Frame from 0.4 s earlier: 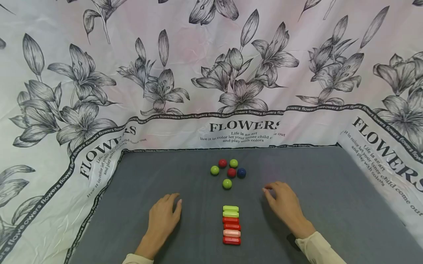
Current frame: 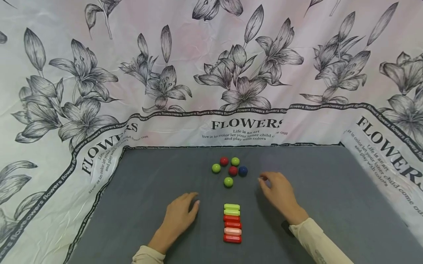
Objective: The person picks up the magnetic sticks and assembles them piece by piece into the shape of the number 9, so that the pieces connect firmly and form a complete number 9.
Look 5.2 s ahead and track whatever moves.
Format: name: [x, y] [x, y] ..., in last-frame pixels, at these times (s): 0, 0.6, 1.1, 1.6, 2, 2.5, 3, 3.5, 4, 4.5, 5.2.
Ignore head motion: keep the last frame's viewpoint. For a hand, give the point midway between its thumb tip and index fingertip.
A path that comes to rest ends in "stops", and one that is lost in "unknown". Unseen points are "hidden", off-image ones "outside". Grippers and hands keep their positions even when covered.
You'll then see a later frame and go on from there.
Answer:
green magnetic ball: [229, 182] [229, 182] [225, 184] [225, 184] [227, 185] [236, 189] [243, 193] [242, 196] [242, 197] stops
lime green magnetic stick: [232, 207] [232, 207] [232, 208] [232, 207] [232, 207] [232, 205] [230, 204] [228, 201] stops
left hand: [202, 196] [233, 200] [233, 203] [233, 204] [232, 207] [232, 206] [232, 204] [230, 202] stops
right hand: [261, 178] [231, 181] [228, 182] [227, 182] [229, 184] [237, 189] [245, 193] [244, 196] [243, 197] stops

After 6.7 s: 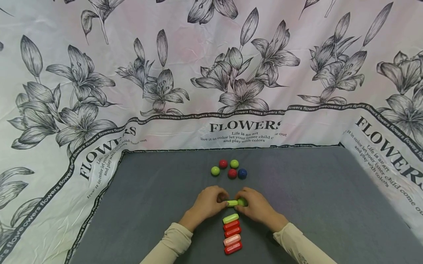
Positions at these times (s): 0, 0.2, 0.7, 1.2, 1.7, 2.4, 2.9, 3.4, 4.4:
green magnetic ball: [215, 171] [215, 171] [215, 171] [215, 170] [215, 171] [216, 180] [216, 190] [218, 193] [220, 195]
left hand: [231, 198] [227, 183] [222, 167] [223, 167] [222, 169] [223, 178] [222, 188] [224, 192] [226, 193]

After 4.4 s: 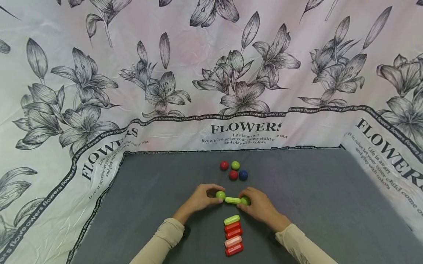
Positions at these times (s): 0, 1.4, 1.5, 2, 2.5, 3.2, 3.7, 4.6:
left hand: [227, 194] [227, 194] [227, 195] [227, 196] [225, 191] [239, 206] [240, 216] [239, 218]

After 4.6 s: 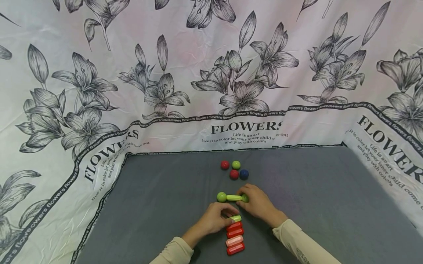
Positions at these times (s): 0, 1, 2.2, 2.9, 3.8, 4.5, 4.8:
lime green magnetic stick: [234, 219] [233, 219] [229, 215] [224, 211] [220, 207] stops
left hand: [239, 217] [238, 219] [233, 213] [227, 207] [223, 203] [221, 200] [221, 200]

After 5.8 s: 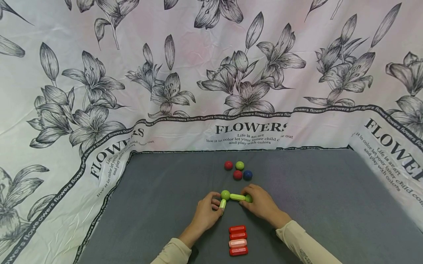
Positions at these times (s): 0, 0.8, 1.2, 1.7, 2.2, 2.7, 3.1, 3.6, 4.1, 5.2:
blue magnetic ball: [248, 175] [248, 175] [248, 174] [247, 174] [247, 175] [248, 175] [248, 176] [248, 177] [242, 183] [225, 217]
right hand: [244, 199] [247, 180] [250, 172] [248, 172] [248, 173] [249, 174] [249, 174] [249, 176] [243, 181] [225, 214]

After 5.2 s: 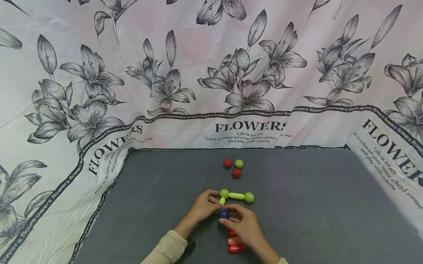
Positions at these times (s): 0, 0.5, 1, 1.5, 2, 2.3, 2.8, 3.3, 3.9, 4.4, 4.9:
right hand: [224, 212] [221, 215] [220, 216] [221, 215] [221, 215] [228, 213] [236, 211] [237, 217] [237, 220] stops

